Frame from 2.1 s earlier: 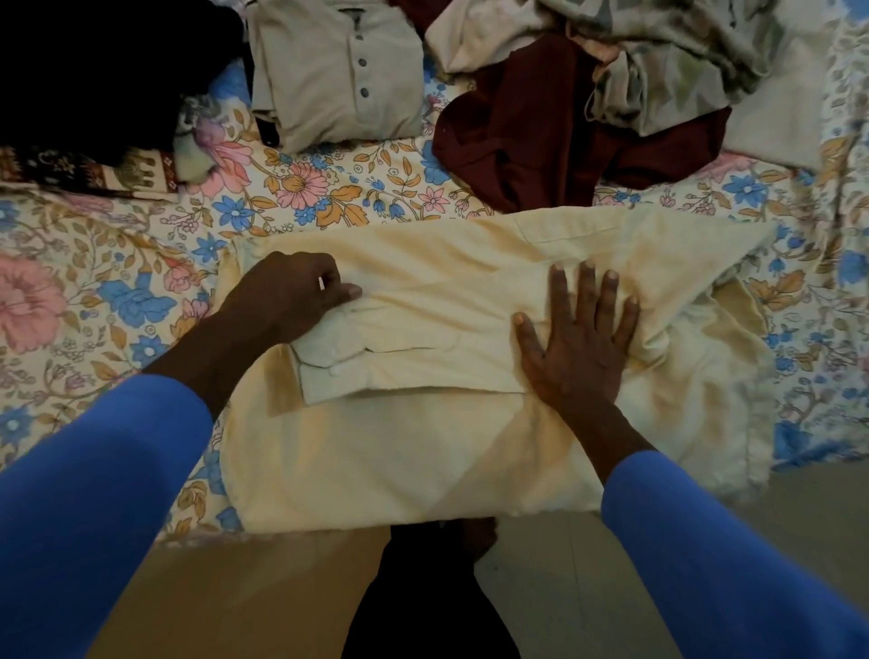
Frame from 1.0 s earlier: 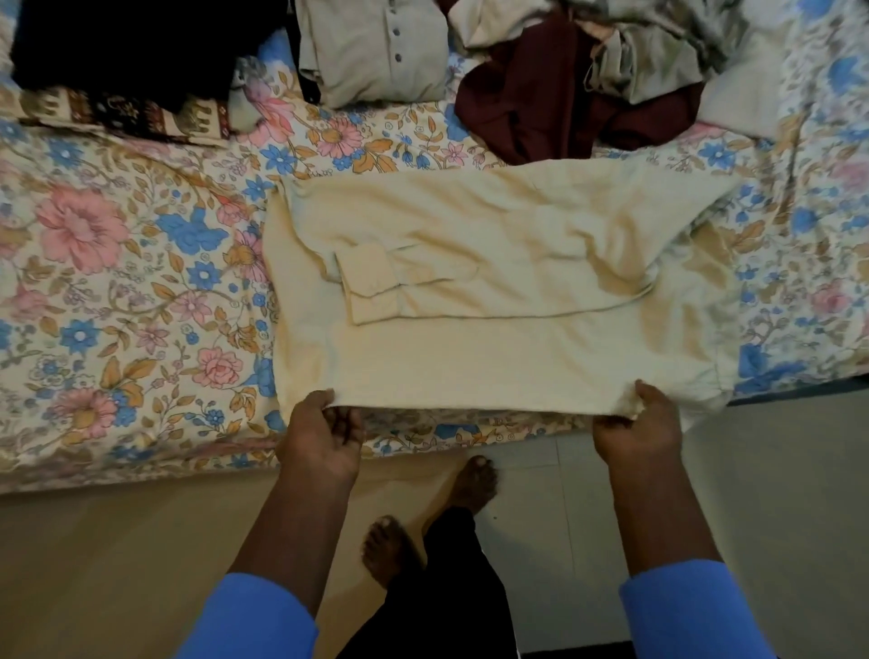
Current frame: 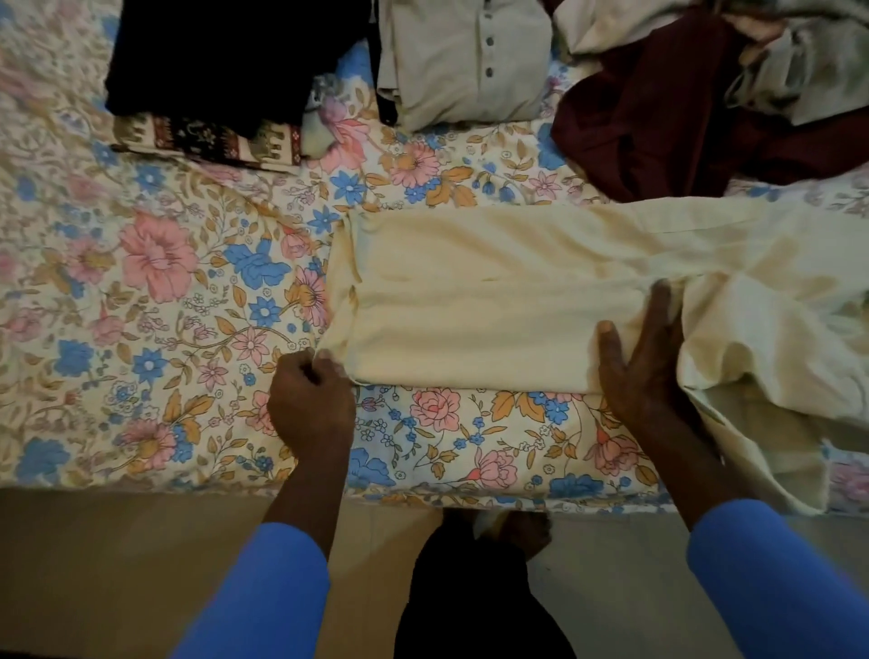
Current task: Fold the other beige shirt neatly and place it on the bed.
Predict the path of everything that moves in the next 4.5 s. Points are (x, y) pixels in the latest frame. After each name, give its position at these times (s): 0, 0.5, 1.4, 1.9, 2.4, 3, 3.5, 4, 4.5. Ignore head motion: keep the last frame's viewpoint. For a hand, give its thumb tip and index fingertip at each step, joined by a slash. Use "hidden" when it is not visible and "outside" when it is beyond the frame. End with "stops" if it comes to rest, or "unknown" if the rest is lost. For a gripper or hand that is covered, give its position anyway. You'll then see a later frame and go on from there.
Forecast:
beige collared shirt: (584, 292) (574, 300) (571, 292) (607, 288) (608, 239) (585, 281) (570, 267) (597, 316) (596, 307)
left hand: (314, 352)/(313, 361) (637, 374)/(647, 340) (861, 336)/(714, 307) (868, 335)/(823, 375) outside/(854, 247) (806, 336)/(752, 277) (793, 306)/(748, 297) (800, 249)/(816, 216) (597, 324)/(614, 277)
right hand: (607, 325)/(660, 287) (780, 393)/(804, 371) outside (849, 399)/(816, 383) (833, 373)/(853, 334) outside outside outside/(826, 307) outside/(862, 326)

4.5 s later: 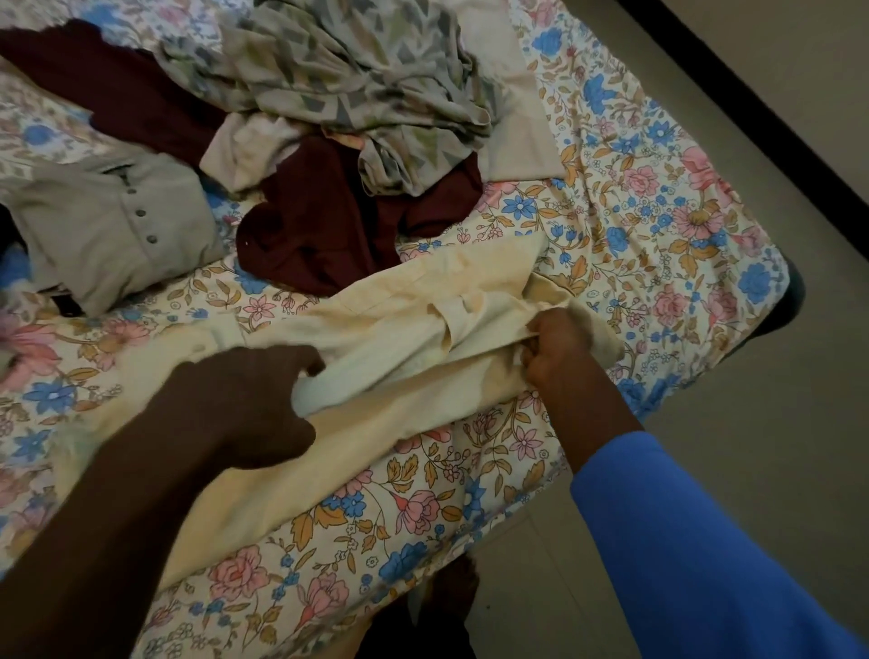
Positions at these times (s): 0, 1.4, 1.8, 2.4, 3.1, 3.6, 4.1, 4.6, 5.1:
beige collared shirt: (346, 394) (359, 349) (352, 372) (350, 376) (355, 384) (342, 382) (355, 376) (381, 357) (427, 346)
left hand: (303, 440)/(317, 381) (407, 396)/(390, 378) (327, 393)/(335, 392) (274, 388)/(248, 364) (190, 450)/(180, 439) (140, 463)/(40, 487) (157, 460)/(143, 472) (289, 385)/(251, 372) (284, 364)/(260, 368)
right hand: (527, 317)/(529, 315) (469, 356)/(472, 322) (403, 388)/(441, 331) (343, 396)/(416, 324) (385, 326)/(403, 284) (345, 386)/(364, 325) (318, 431)/(318, 367) (390, 373)/(380, 364) (424, 365)/(418, 374)

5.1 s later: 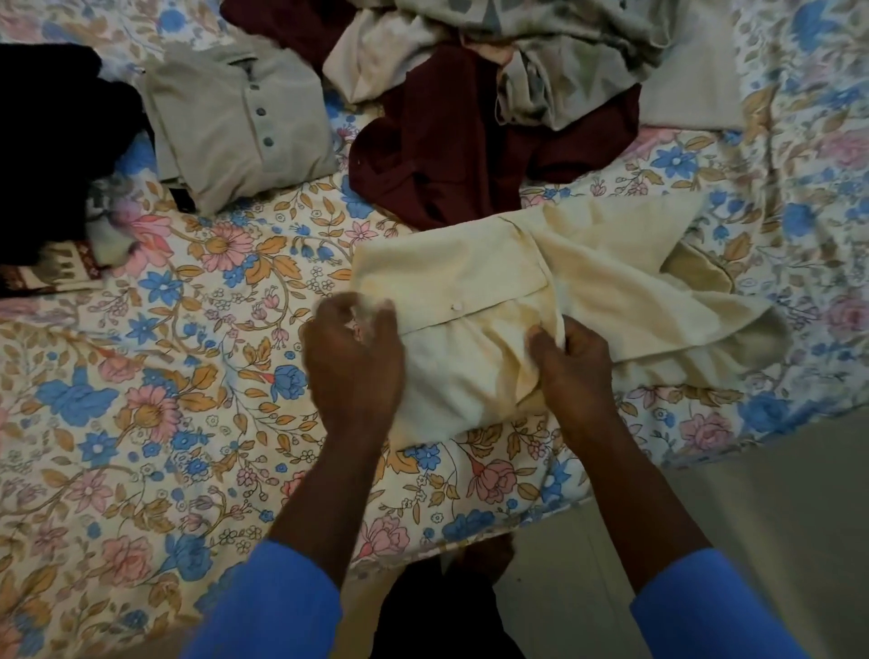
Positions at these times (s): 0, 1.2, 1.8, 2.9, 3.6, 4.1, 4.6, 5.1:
beige collared shirt: (543, 306) (536, 319) (600, 294) (767, 201) (711, 309) (703, 302) (703, 302) (702, 295)
left hand: (388, 295)/(360, 295) (358, 331)/(358, 349) (518, 268)/(493, 239) (747, 280)/(737, 239) (599, 254)/(597, 200) (628, 212)/(626, 187) (630, 197)/(598, 203) (638, 266)/(586, 256)
right hand: (531, 327)/(520, 336) (558, 397)/(560, 374) (708, 335)/(768, 343) (823, 282)/(761, 286) (770, 312)/(798, 284) (840, 255)/(819, 265) (817, 255)/(802, 284) (776, 290)/(767, 321)

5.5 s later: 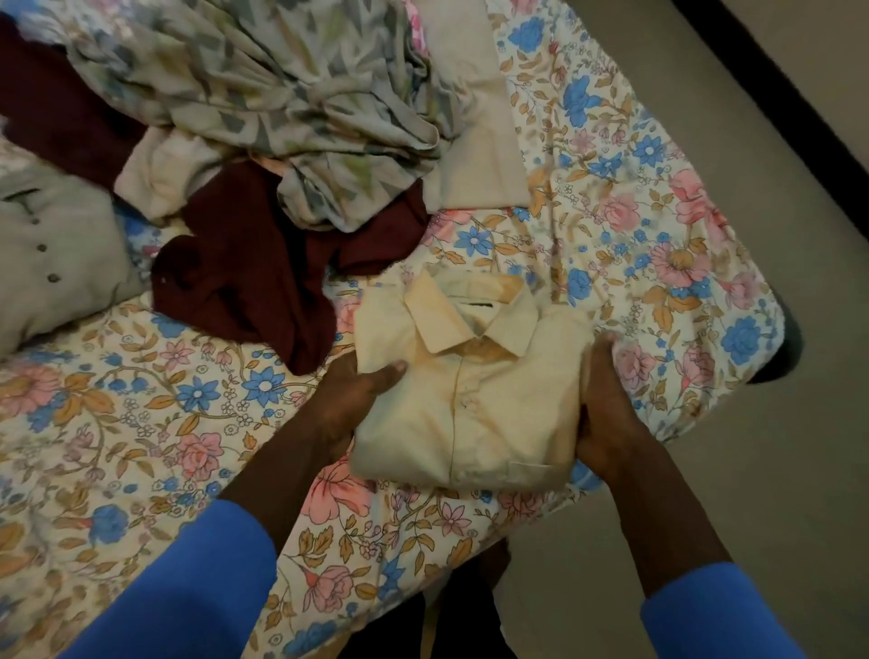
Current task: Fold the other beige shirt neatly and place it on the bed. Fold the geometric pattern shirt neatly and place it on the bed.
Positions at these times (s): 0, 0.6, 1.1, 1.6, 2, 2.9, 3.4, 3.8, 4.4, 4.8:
beige collared shirt: (468, 385) outside outside hidden hidden hidden hidden hidden hidden hidden
geometric pattern shirt: (292, 92) (292, 92) (292, 92) (292, 92) (280, 57) hidden hidden hidden hidden hidden
left hand: (401, 366)/(398, 356) outside outside outside (114, 332)/(60, 291) unknown
right hand: (586, 331)/(544, 347) (82, 448)/(82, 397) outside (64, 361)/(46, 333) (286, 151)/(323, 113) unknown

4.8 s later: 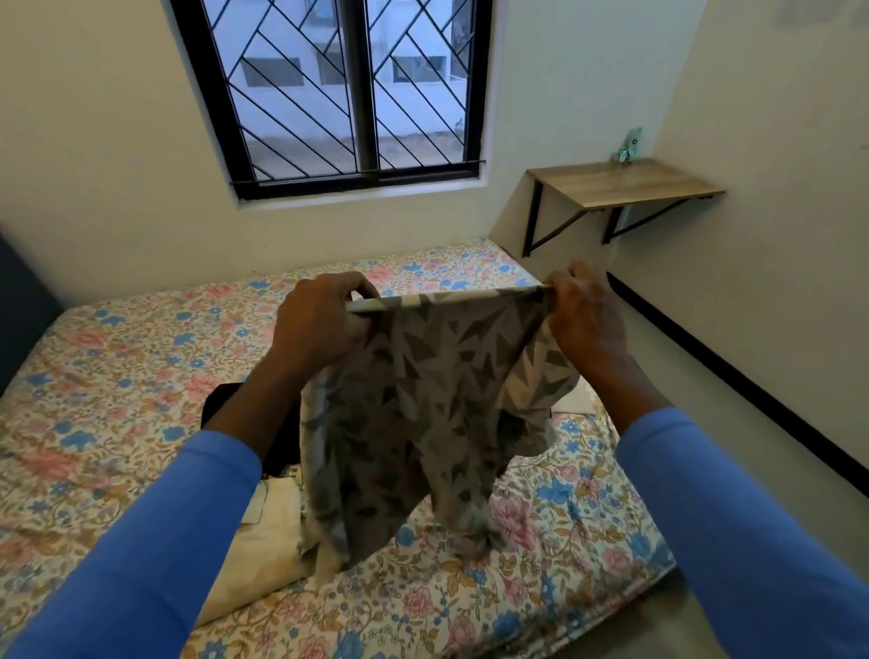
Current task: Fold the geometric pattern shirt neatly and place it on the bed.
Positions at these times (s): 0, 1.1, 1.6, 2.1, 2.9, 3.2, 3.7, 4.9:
geometric pattern shirt: (428, 408) (498, 352) (525, 433) (553, 521) (468, 496) (474, 508) (486, 534) (445, 565)
left hand: (376, 321)/(374, 313) (364, 260)/(365, 268) unknown
right hand: (556, 297)/(561, 289) (710, 223)/(701, 202) unknown

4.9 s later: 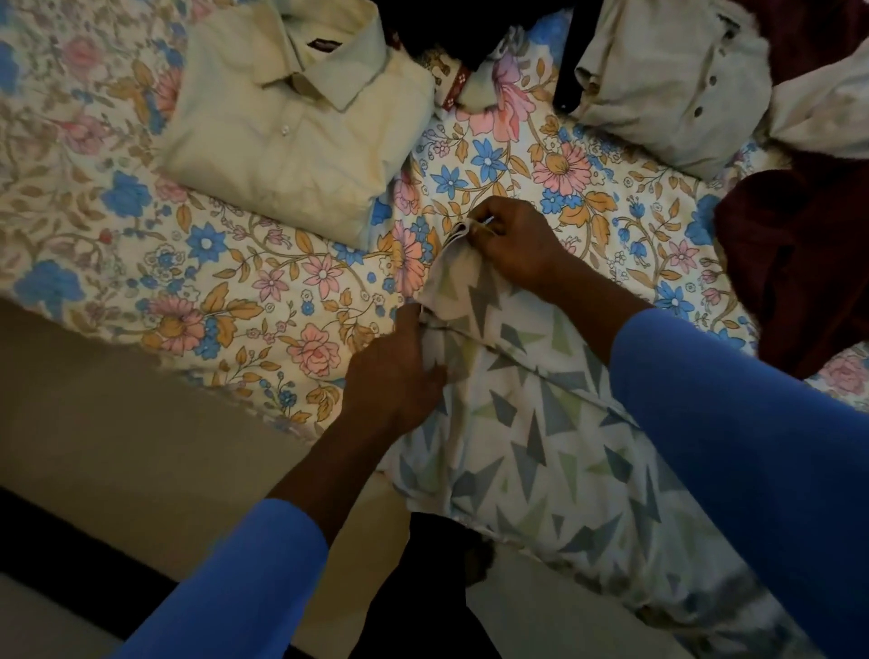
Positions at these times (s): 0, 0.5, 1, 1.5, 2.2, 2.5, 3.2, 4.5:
geometric pattern shirt: (577, 455) (550, 430) (530, 449) (546, 437) (590, 446) (588, 475) (622, 447) (704, 457)
left hand: (453, 364)/(425, 313) (397, 400)/(384, 385) (336, 421)/(306, 398) (306, 416)/(270, 405) (345, 453)/(348, 435) (329, 474)/(318, 470) (427, 351)/(416, 313) outside
right hand: (468, 226)/(468, 232) (459, 201)/(458, 207) (419, 254)/(433, 207) (458, 392)/(488, 363) (593, 577)/(579, 537) (630, 640)/(622, 602) (619, 430)/(643, 404) outside

